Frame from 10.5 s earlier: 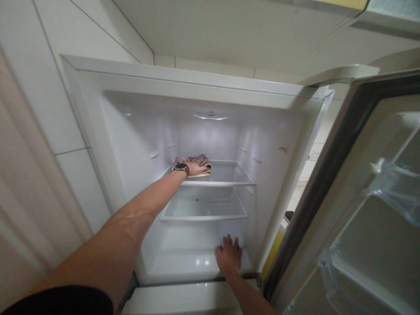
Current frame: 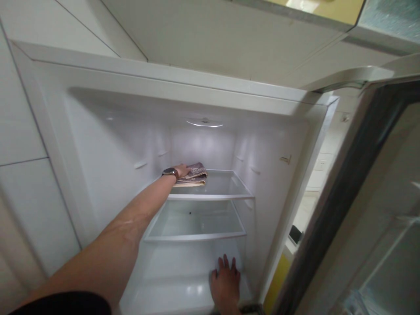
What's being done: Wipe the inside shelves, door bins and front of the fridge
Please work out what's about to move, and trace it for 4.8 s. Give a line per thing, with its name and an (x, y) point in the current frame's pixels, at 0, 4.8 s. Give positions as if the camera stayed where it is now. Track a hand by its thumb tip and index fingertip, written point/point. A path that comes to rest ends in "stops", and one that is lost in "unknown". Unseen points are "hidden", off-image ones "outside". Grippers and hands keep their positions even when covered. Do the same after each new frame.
left hand: (192, 172)/(188, 169) (191, 168)/(186, 161)

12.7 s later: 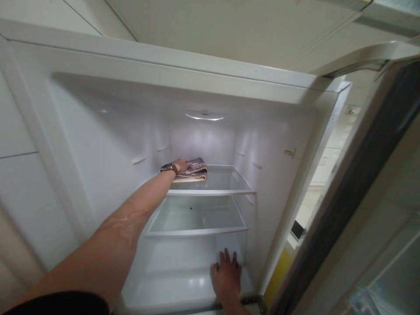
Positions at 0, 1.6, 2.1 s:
folded patterned cleaning cloth: (191, 171) (190, 171) (220, 174)
left hand: (193, 162)/(188, 164) (196, 166)/(192, 166) (227, 172)/(226, 168)

